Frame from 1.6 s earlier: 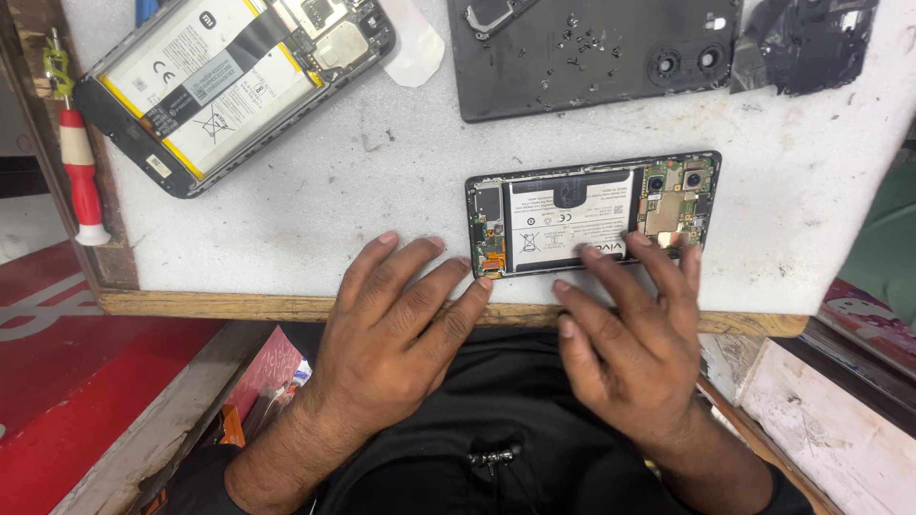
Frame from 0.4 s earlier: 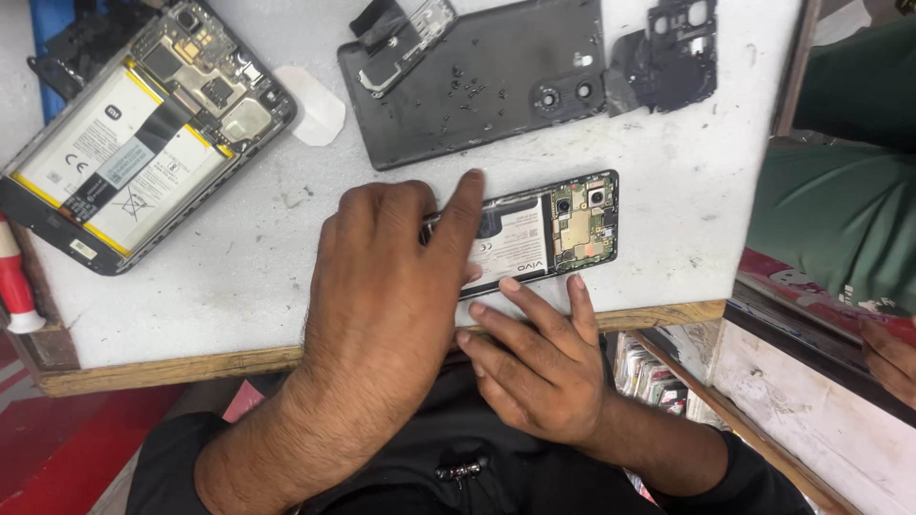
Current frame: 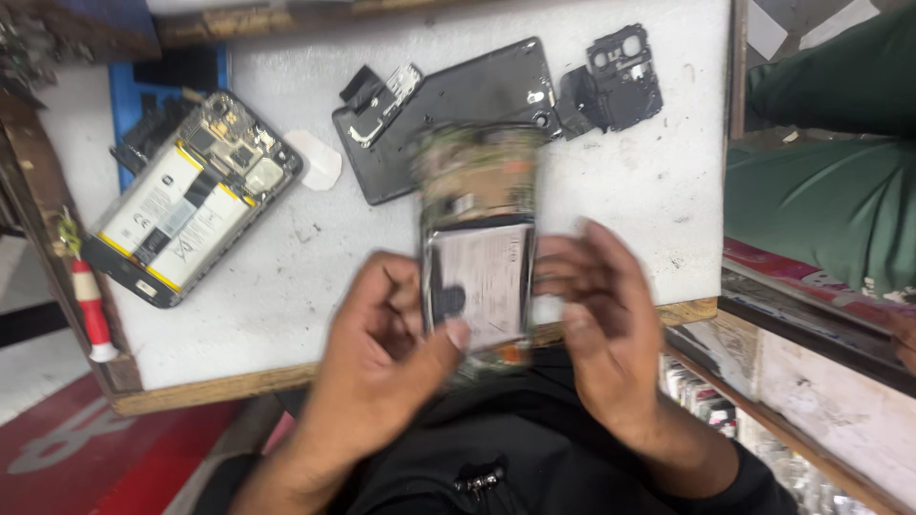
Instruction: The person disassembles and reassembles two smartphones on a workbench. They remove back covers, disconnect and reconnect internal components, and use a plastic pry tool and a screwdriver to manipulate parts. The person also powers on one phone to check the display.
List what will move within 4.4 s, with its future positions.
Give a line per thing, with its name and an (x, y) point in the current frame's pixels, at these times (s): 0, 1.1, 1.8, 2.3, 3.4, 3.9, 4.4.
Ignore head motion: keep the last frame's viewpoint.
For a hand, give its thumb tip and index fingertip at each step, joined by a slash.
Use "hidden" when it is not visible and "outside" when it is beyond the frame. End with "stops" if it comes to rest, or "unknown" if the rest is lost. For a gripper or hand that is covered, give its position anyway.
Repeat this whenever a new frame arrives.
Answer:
opened Vivo smartphone with exposed battery: (479, 255) (409, 307) (406, 312) (410, 310) (457, 280) (436, 266) (433, 265)
left hand: (456, 319)/(446, 275) (440, 361)/(448, 327) (449, 368)/(456, 335) (452, 368)/(462, 340) (487, 435)/(470, 426) outside unknown
right hand: (572, 309)/(576, 245) (549, 318)/(508, 276) (562, 309)/(519, 279) (565, 313)/(521, 272) (546, 246)/(513, 237) (518, 238)/(489, 235) (515, 237)/(488, 231)

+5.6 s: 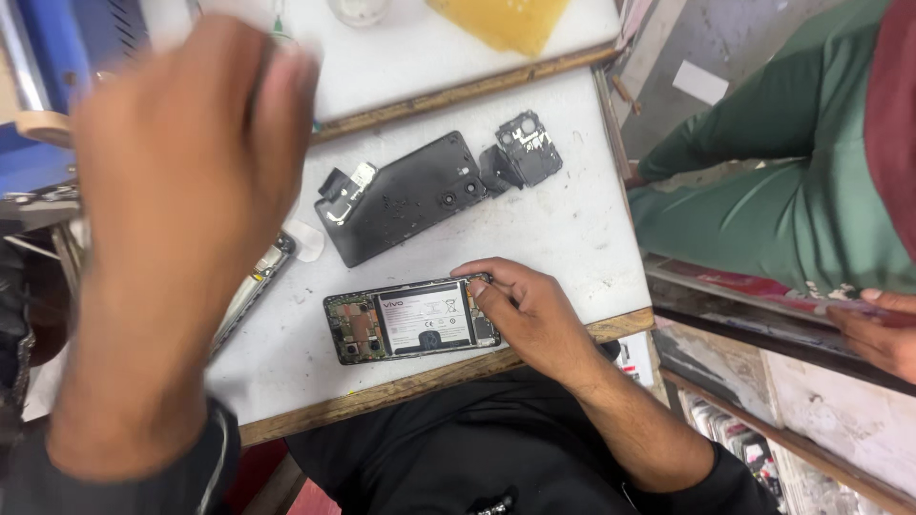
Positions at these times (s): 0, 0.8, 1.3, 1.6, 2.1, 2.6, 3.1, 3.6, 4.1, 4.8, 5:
opened Vivo smartphone with exposed battery: (414, 318) (425, 324) (422, 321) (423, 323) (419, 325) (420, 325) (416, 336) (400, 312) stops
white toothbrush: hidden (384, 378) (417, 365) (426, 372) (416, 364) (404, 356) (408, 441) (417, 404) (415, 395) (407, 404) (408, 407)
left hand: (291, 36)/(272, 42) (456, 347)/(439, 328) (489, 324)/(465, 314) (488, 316)/(473, 317) (481, 330)/(461, 314) (469, 336)/(444, 292) (432, 444)/(437, 387) (444, 393)/(454, 340) (444, 388)/(451, 341) (440, 378)/(451, 335) (442, 377)/(451, 333)
right hand: (476, 287)/(455, 280) (500, 287)/(474, 281) (502, 291)/(474, 282) (510, 292)/(476, 280) (501, 292)/(475, 280) (490, 312)/(476, 286) (481, 329)/(455, 303) (486, 334)/(455, 292) (488, 337)/(458, 294) (485, 330)/(458, 290) (484, 329)/(457, 289)

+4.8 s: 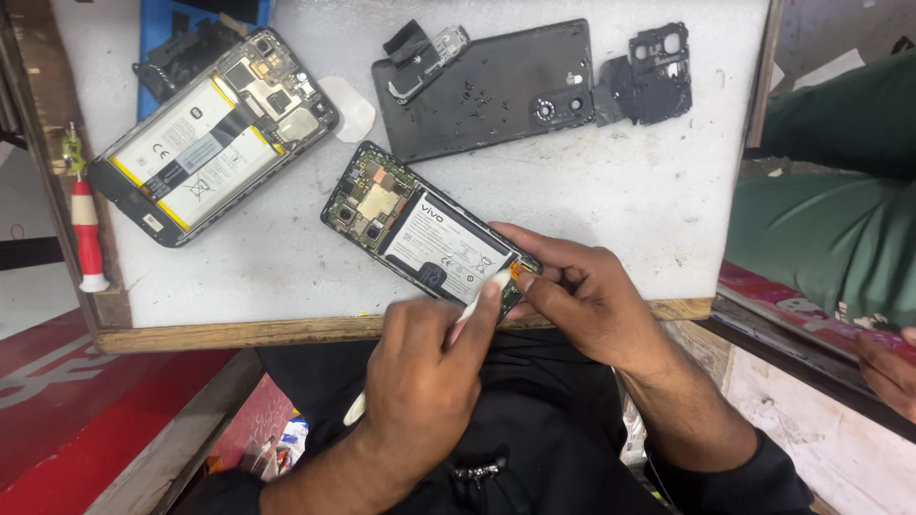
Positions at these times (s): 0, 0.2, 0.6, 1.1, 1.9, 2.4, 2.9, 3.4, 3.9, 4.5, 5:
white toothbrush: (431, 345) (430, 348) (443, 328) (438, 334) (429, 336) (416, 349) (438, 325) (437, 323) (428, 308) (423, 287) (450, 378)
left hand: (469, 323)/(502, 281) (469, 322)/(501, 278) (471, 321)/(498, 280) (474, 318)/(500, 279) (471, 317)/(497, 279) (451, 326)/(475, 276) (497, 300)/(503, 269) (495, 298)/(497, 284) (496, 301)/(485, 296) (502, 292)/(489, 232) (434, 382)/(453, 332)
right hand: (523, 280)/(502, 227) (522, 279)/(501, 226) (522, 280)/(501, 226) (521, 278)/(501, 225) (522, 277)/(502, 225) (529, 265)/(501, 224) (533, 258)/(496, 224) (532, 258)/(494, 229) (539, 253)/(499, 226) (523, 282)/(505, 219) (538, 265)/(513, 224)

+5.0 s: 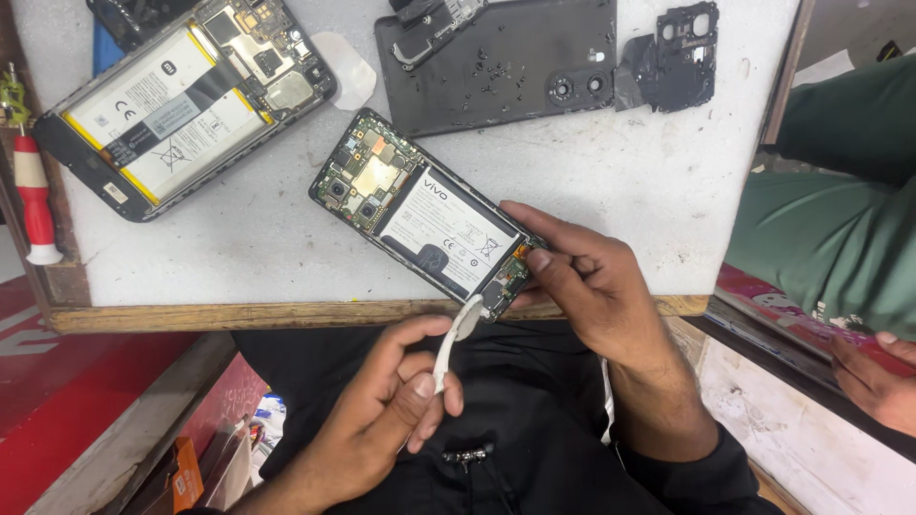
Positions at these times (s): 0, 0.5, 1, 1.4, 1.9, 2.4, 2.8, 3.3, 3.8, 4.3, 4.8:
opened Vivo smartphone with exposed battery: (426, 213) (425, 211) (434, 221) (429, 223) (430, 225) (434, 221) (502, 100) (533, 69) (544, 78) (547, 81) (561, 89)
white toothbrush: (441, 369) (426, 291) (401, 203) (400, 198) (400, 195) (380, 210) (469, 338) (476, 309) (480, 322) (490, 312) (416, 332)
left hand: (425, 373)/(445, 321) (430, 314)/(488, 269) (428, 250)/(452, 238) (435, 247)/(450, 231) (434, 243)/(447, 232) (402, 255)/(432, 228) (490, 341)/(510, 287) (494, 305)/(544, 245) (505, 312)/(561, 259) (502, 311)/(557, 256) (428, 333)/(470, 284)
right hand: (537, 255)/(512, 211) (538, 249)/(506, 209) (527, 244)/(497, 206) (527, 247)/(497, 211) (527, 241)/(496, 211) (539, 240)/(508, 208) (587, 223)/(582, 160) (582, 220)/(589, 154) (590, 233)/(605, 164) (595, 236)/(608, 166) (613, 239)/(624, 168)

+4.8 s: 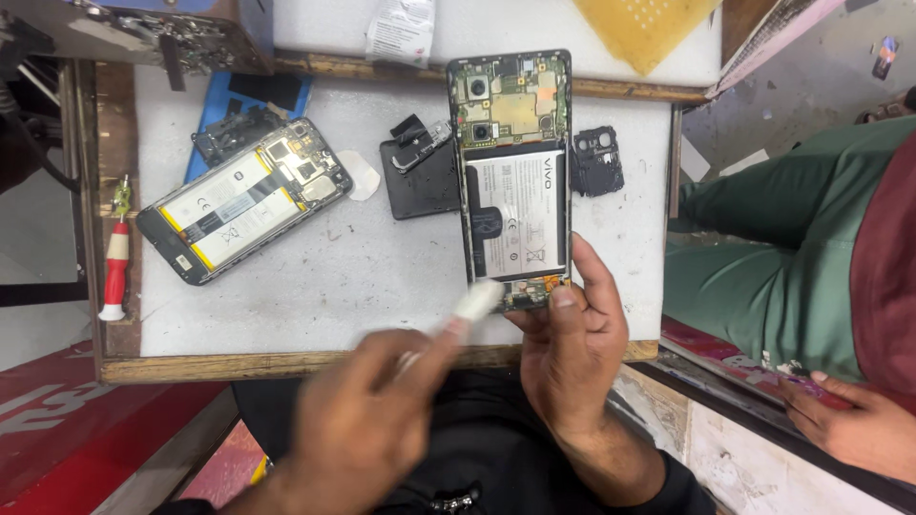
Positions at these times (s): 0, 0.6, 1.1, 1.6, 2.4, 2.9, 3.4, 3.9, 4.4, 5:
opened Vivo smartphone with exposed battery: (512, 185) (456, 282) (457, 294) (453, 273) (455, 267) (439, 248) (434, 244) (480, 255) (507, 257) (494, 259)
white toothbrush: (408, 366) (328, 295) (328, 295) (328, 295) (328, 295) (328, 295) (328, 295) (328, 295) (324, 291) (492, 237)
left hand: (418, 373)/(449, 322) (451, 428)/(424, 317) (464, 417)/(445, 333) (470, 384)/(451, 308) (470, 376)/(456, 311) (475, 352)/(439, 281) (471, 344)/(438, 283) (527, 346)/(489, 287) (331, 315)/(324, 276) (475, 247)/(523, 229)
right hand: (562, 291)/(566, 238) (552, 387)/(544, 326) (552, 410)/(554, 351) (538, 374)/(546, 313) (528, 361)/(555, 303) (501, 367)/(533, 288) (499, 360)/(512, 293) (571, 319)/(551, 287) (590, 236)/(563, 225) (556, 239)/(534, 228)

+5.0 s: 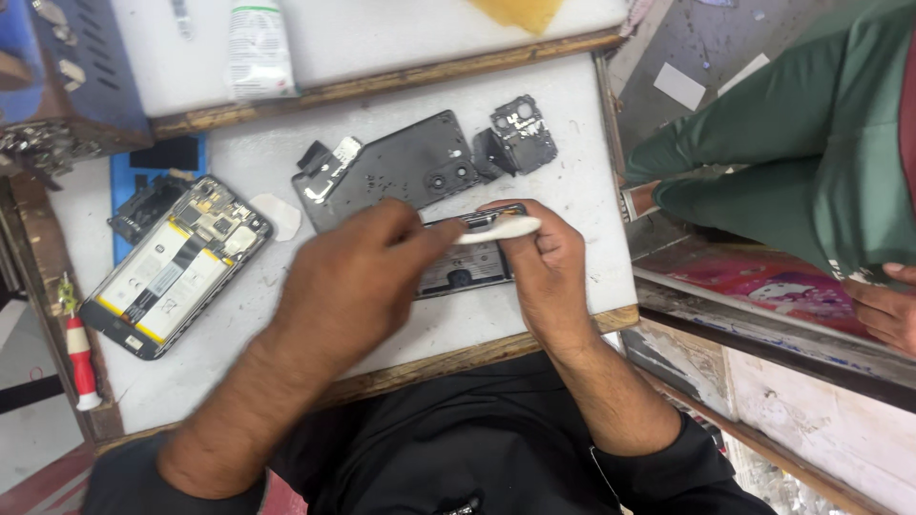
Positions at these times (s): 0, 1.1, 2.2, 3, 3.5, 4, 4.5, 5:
opened Vivo smartphone with exposed battery: (447, 257) (433, 268) stops
white toothbrush: (418, 243) (405, 231) (411, 226) (405, 224) (410, 225) (403, 226) (385, 276) (414, 260)
left hand: (414, 254)/(455, 225) (407, 235)/(427, 218) (407, 231)/(432, 214) (405, 231)/(433, 211) (411, 236)/(436, 216) (405, 237)/(429, 215) (389, 286)/(405, 255) (410, 276)/(432, 245)
right hand: (503, 223)/(482, 216) (503, 238)/(477, 226) (502, 235)/(480, 231) (506, 234)/(486, 225) (503, 234)/(484, 229) (507, 234)/(486, 223) (502, 247)/(483, 206) (500, 256)/(482, 216)

